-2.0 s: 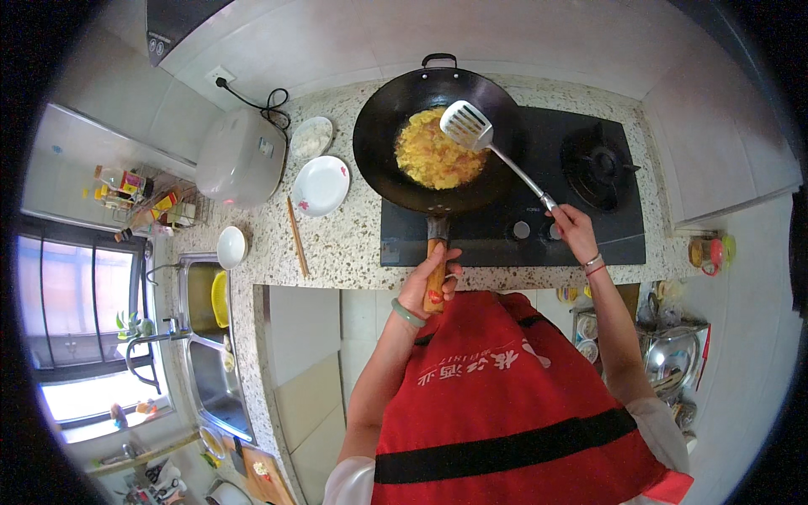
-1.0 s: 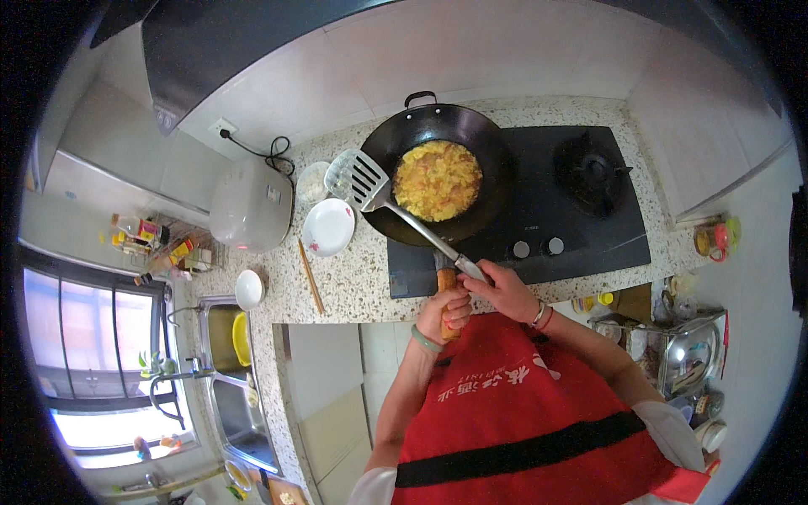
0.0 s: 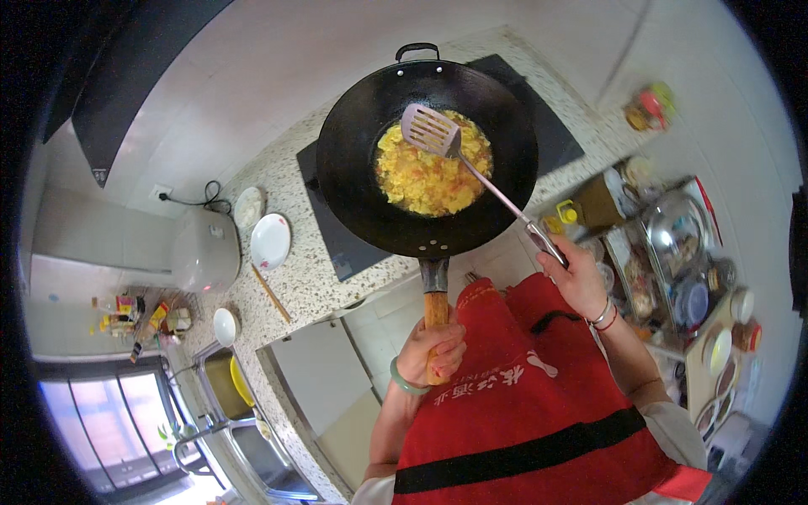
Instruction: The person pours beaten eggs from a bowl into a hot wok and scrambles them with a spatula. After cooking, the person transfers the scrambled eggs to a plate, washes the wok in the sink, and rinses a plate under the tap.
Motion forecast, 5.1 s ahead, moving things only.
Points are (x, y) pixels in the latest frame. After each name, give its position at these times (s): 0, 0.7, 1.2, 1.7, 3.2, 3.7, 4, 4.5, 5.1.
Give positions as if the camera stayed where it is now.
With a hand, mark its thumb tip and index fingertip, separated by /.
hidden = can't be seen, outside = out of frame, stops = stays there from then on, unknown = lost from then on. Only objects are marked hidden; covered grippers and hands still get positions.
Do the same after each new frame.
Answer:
black wok with wooden handle: (427, 159) (625, 300) (697, 334) (725, 329) (731, 333) stops
slotted metal spatula: (480, 177) (664, 309) (706, 361) (724, 366) (719, 370) stops
scrambled eggs with tomato: (433, 164) (638, 317) (698, 351) (731, 344) (735, 348) stops
left hand: (454, 327)/(449, 323) (541, 425)/(540, 418) (616, 433)/(620, 429) (666, 415)/(668, 412) (681, 422)/(682, 416) stops
right hand: (543, 260)/(544, 247) (659, 371)/(665, 364) (687, 419)/(691, 411) (708, 420)/(707, 415) (709, 413)/(712, 405) stops

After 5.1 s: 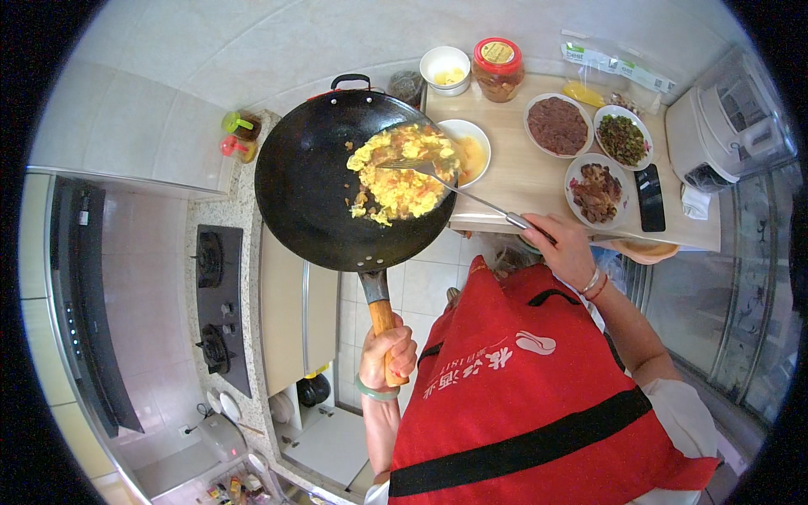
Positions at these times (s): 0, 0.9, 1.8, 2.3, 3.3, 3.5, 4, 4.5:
black wok with wooden handle: (356, 181) (356, 173) (351, 165) (352, 158) (353, 148) (355, 145) (356, 141) (350, 139)
slotted metal spatula: (462, 192) (466, 221) (493, 186) (437, 143) (508, 145) (454, 134) (488, 141) (486, 125)
scrambled eggs with tomato: (403, 173) (406, 164) (404, 156) (426, 159) (469, 153) stops
left hand: (400, 331)/(399, 323) (399, 322)/(399, 316) (399, 317)/(396, 311) (408, 316)/(402, 315) (415, 313)/(407, 311) (416, 317)/(408, 314) (421, 311)/(412, 311) (414, 309)/(407, 306)
right hand: (530, 233)/(529, 218) (542, 255)/(541, 241) (557, 232)/(557, 214) (500, 173)/(496, 152) (576, 172)/(570, 152) (531, 156)/(525, 137) (559, 152)/(552, 134) (570, 141)/(562, 121)

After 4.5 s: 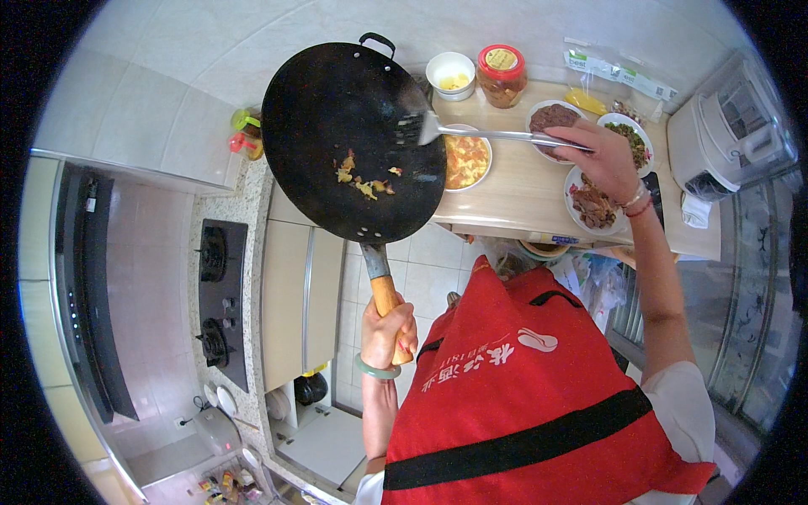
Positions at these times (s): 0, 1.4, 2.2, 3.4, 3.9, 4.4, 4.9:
black wok with wooden handle: (353, 143) (370, 130) (366, 122) (335, 149) (352, 128) (323, 168) (274, 357)
slotted metal spatula: (482, 134) (476, 141) (502, 153) (490, 164) (501, 156) (482, 133) (342, 295)
left hand: (408, 305)/(401, 303) (422, 310)/(412, 309) (416, 309)/(408, 305) (401, 316)/(393, 310) (415, 308)/(406, 305) (385, 315)/(386, 306) (370, 436)/(367, 430)
right hand: (563, 150)/(556, 131) (546, 154)/(537, 138) (575, 155)/(567, 139) (572, 179)/(567, 164) (577, 162)/(570, 145) (570, 179)/(558, 182) (394, 339)/(399, 348)

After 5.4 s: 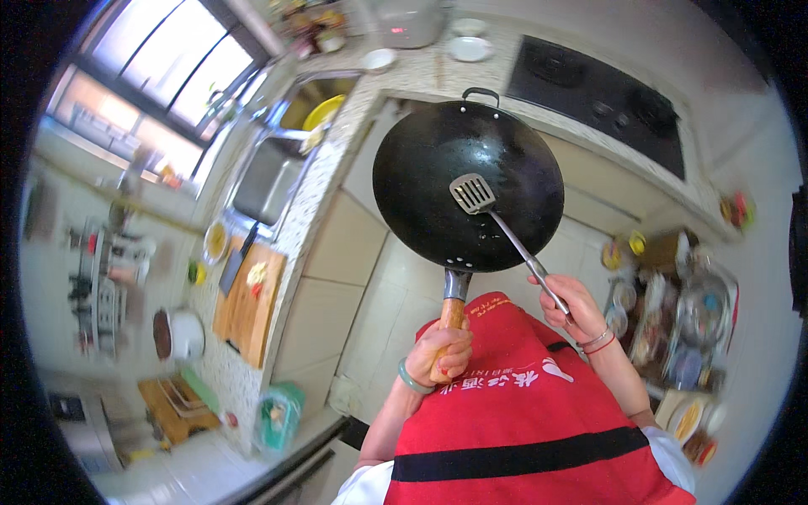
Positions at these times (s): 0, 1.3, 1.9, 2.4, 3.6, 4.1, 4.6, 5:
black wok with wooden handle: (467, 187) (229, 174) (238, 162) (246, 165) (253, 172) stops
slotted metal spatula: (504, 229) (287, 176) (287, 176) (287, 176) (251, 164) (255, 160) (265, 124) (238, 150)
beige dish cloth: (313, 138) (313, 138) (329, 98) (337, 98) stops
chrome faucet lever: hidden (254, 101) (254, 101) (251, 100) (233, 90) stops
left hand: (463, 335)/(464, 326) (267, 221)/(268, 219) (276, 184)/(278, 184) (289, 181)/(292, 182) (304, 191)/(308, 200) stops
right hand: (552, 280)/(534, 284) (293, 152)/(305, 161) (333, 104)/(333, 105) (265, 100)/(257, 98) (268, 136)/(263, 137) (268, 133)/(270, 136) (274, 99)/(276, 100) (255, 121)/(251, 124)

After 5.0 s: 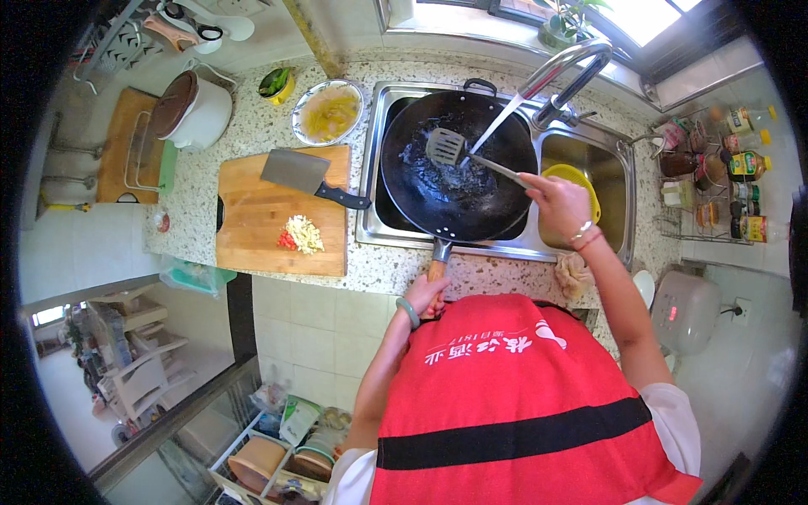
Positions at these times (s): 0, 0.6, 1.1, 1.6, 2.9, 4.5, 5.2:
slotted metal spatula: (484, 162) (486, 154) (492, 175) (545, 151) (452, 192) (528, 140) (525, 214)
right hand: (531, 192)/(527, 180) (531, 176)/(524, 165) (533, 198)/(531, 191) (584, 174)/(578, 160) (494, 210)/(491, 205) (572, 166)/(565, 152) (576, 220)/(574, 215)

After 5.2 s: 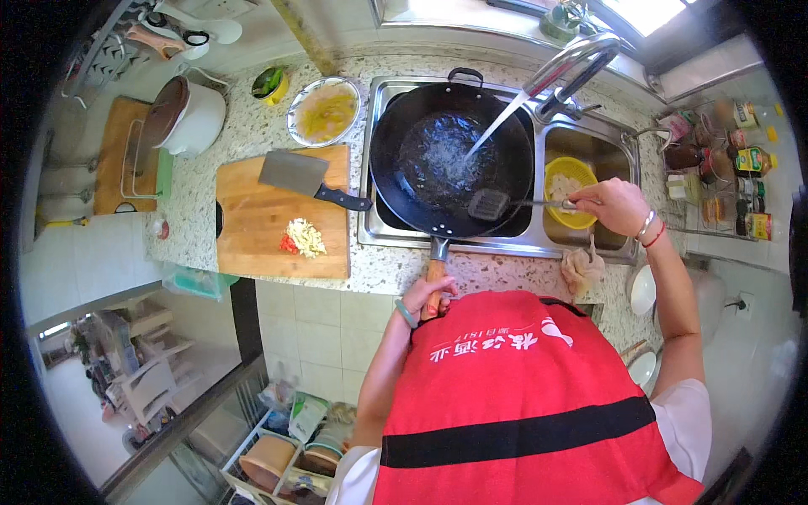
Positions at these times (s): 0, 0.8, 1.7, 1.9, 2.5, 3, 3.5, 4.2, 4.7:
black wok with wooden handle: (451, 160) (439, 154) stops
slotted metal spatula: (528, 203) (491, 193) (534, 141) (529, 141) (524, 137) (515, 137) (504, 205) (495, 182) (491, 186)
left hand: (453, 276)/(446, 282) (439, 278)/(428, 283) (436, 281)/(427, 281) (435, 281)/(426, 282) (429, 280)/(418, 279) (422, 276)/(407, 272) (448, 282)/(437, 285) stops
right hand: (578, 208)/(576, 203) (537, 219)/(538, 212) (585, 134)/(582, 129) (583, 134)/(577, 128) (581, 139)/(574, 132) (573, 152)/(574, 142) (547, 234)/(539, 219) (529, 216)/(522, 202) (525, 216)/(517, 203)

